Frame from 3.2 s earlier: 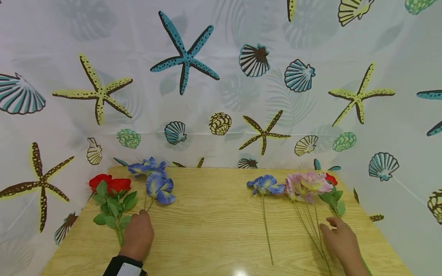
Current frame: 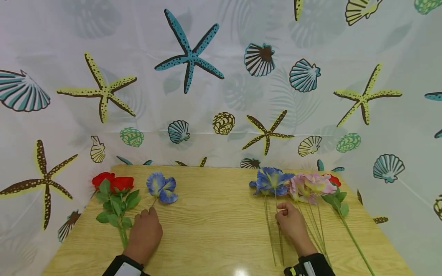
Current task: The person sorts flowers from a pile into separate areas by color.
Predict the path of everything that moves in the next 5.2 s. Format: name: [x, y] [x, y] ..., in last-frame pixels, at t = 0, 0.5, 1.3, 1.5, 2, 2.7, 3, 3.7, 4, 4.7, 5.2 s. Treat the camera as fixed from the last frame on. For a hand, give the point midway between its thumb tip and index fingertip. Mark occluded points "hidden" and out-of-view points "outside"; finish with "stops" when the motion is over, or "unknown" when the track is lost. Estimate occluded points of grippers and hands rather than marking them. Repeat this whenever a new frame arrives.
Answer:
blue artificial iris: [160, 191] [162, 192] [180, 191] [184, 189] [206, 193] [237, 196] [235, 192] [264, 180] [284, 173] [273, 184] [267, 183]
left hand: [159, 213] [159, 221] [174, 219] [182, 218] [208, 226] [233, 245] [235, 247] [214, 237] [181, 226] [146, 242] [148, 248]
right hand: [276, 207] [276, 211] [270, 208] [260, 210] [229, 216] [233, 214] [234, 215] [258, 200] [279, 194] [269, 201] [267, 200]

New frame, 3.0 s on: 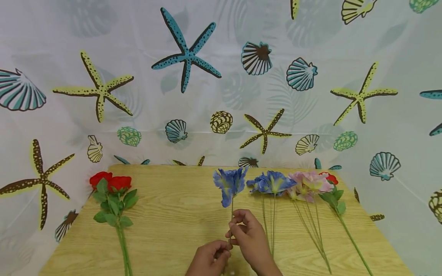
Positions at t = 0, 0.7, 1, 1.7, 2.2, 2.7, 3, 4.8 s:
blue artificial iris: [232, 191] [261, 178] [281, 172] [271, 182] [265, 182] [238, 191] [234, 190] [260, 185]
left hand: [232, 245] [212, 235] [178, 225] [143, 241] [146, 247] stops
right hand: [231, 214] [255, 199] [277, 193] [267, 200] [265, 199] [256, 199] [246, 209] [265, 198]

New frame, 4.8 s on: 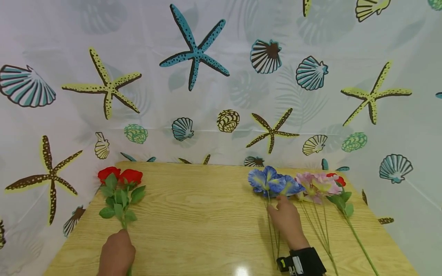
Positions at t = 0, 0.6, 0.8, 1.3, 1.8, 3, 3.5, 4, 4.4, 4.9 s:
red rose with leafy stem: hidden [161, 196] [177, 194] [203, 174] [223, 175] hidden hidden [362, 212] stops
red rose with leafy stem: [113, 198] [113, 198] [113, 198] [113, 198] [113, 198] [118, 203] [124, 202] [150, 195] [193, 190] [217, 189]
right hand: [271, 198] [259, 201] [245, 206] [213, 229] [230, 229] unknown

